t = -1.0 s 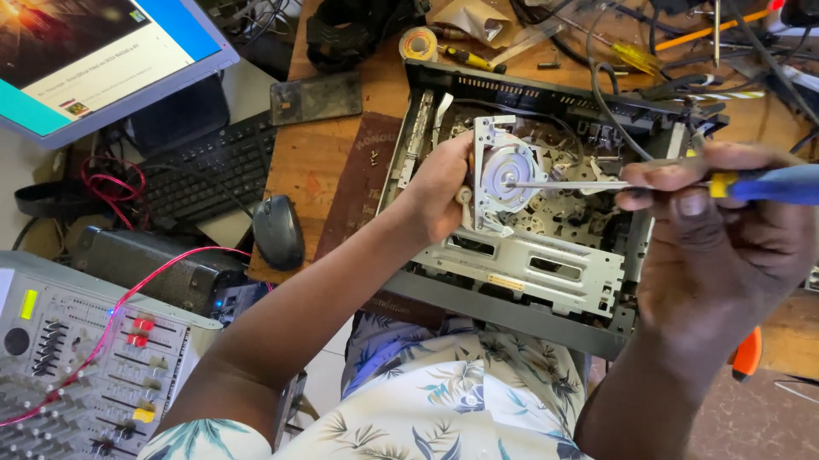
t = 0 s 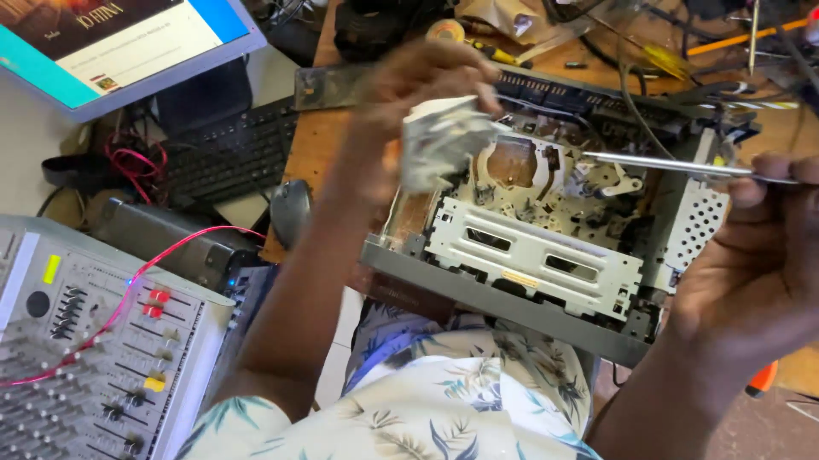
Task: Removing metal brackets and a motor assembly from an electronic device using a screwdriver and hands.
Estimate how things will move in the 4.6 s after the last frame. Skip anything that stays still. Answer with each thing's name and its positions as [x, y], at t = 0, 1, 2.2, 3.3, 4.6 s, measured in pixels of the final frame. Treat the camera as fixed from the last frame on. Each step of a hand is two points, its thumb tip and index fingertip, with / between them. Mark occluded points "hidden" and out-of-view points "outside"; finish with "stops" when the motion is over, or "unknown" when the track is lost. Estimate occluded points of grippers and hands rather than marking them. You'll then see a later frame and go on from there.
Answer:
blue and yellow screwdriver: [755, 174] [722, 191] [706, 217] [687, 236] [696, 272]
round motor assembly on metal bracket: [444, 143] [386, 133] [517, 168] [512, 168] [523, 182]
left hand: [467, 99]/[479, 71] [399, 84]/[408, 79] [499, 135]/[533, 146] [483, 141]/[504, 159] [506, 138]/[532, 158]
right hand: [806, 194]/[812, 175] [781, 198]/[757, 184] [686, 214]/[727, 192] [685, 260]/[712, 228] [792, 323]/[793, 297]

